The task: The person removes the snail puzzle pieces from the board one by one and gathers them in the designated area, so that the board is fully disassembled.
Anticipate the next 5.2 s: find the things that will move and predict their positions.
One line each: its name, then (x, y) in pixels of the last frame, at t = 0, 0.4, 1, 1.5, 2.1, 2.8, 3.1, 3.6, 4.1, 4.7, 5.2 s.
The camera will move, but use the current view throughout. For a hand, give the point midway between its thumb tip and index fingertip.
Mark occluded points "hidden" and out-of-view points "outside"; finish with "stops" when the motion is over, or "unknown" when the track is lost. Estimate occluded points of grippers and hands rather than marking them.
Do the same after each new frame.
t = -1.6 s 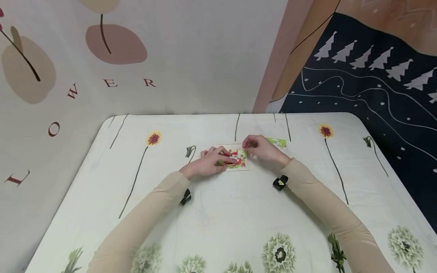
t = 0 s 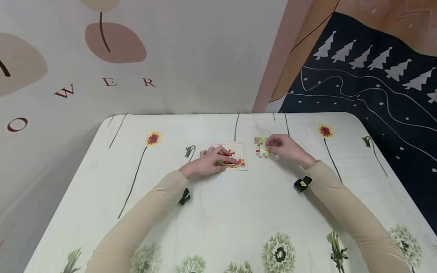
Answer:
green and white puzzle piece with red tab: (263, 152) (270, 151) (278, 152) stops
right hand: (261, 147) (268, 146) (277, 148) (280, 147) (280, 148) (281, 147) (278, 148) (264, 148) (253, 149) (240, 149) (230, 151)

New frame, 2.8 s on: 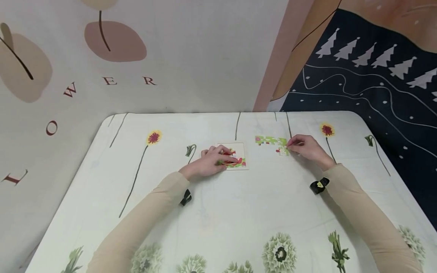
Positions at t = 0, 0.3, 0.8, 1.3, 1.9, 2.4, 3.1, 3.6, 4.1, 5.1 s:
red, yellow and purple shell puzzle piece: (232, 152) (232, 152) (232, 152) (232, 152) (232, 152) (232, 152) (233, 154) (233, 153) (233, 153) (244, 151)
right hand: (282, 146) (280, 147) (266, 147) (254, 148) (241, 149) (231, 150) (227, 151) (227, 150) (228, 148) (241, 146)

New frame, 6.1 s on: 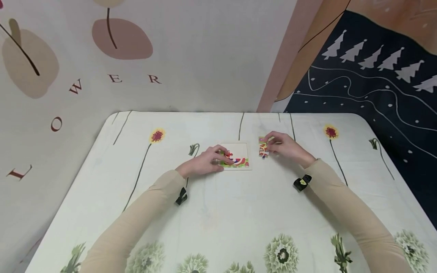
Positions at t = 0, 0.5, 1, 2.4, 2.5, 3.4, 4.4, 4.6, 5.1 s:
red, yellow and purple shell puzzle piece: (264, 150) (269, 150) (275, 150) stops
right hand: (260, 145) (266, 144) (271, 144) (271, 144) (271, 144) (266, 143) (238, 146) (233, 147) (227, 151)

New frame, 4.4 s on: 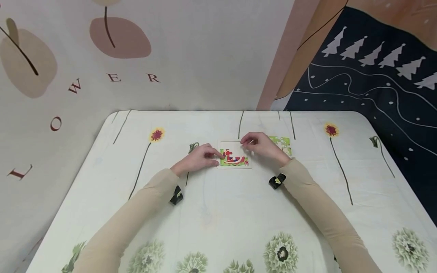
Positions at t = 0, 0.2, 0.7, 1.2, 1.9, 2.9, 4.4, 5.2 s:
green and red puzzle edge piece: (226, 152) (226, 152) (226, 152) (226, 152) (226, 152) (232, 151) (249, 149) (258, 148)
right hand: (237, 145) (233, 146) (226, 150) (223, 152) (222, 149) (228, 148) (246, 144) (255, 143)

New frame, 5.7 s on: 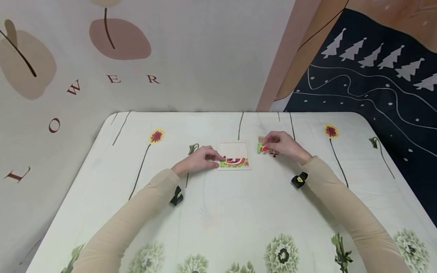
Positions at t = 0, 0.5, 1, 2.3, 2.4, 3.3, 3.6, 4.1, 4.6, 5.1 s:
left hand: (215, 163) (215, 163) (216, 163) (217, 163) (218, 163) (226, 163) stops
right hand: (260, 145) (260, 145) (260, 145) (256, 144) (254, 145) (241, 154) stops

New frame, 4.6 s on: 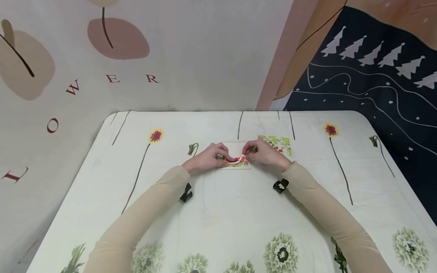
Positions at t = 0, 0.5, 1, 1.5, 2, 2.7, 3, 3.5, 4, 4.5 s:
red and green puzzle corner piece: (244, 161) (244, 160) (244, 161) (250, 159) (259, 157) (269, 155) (276, 156) (284, 158) (288, 159) (288, 160)
right hand: (239, 156) (239, 156) (241, 155) (247, 153) (256, 151) (266, 149) (273, 150) (281, 152) stops

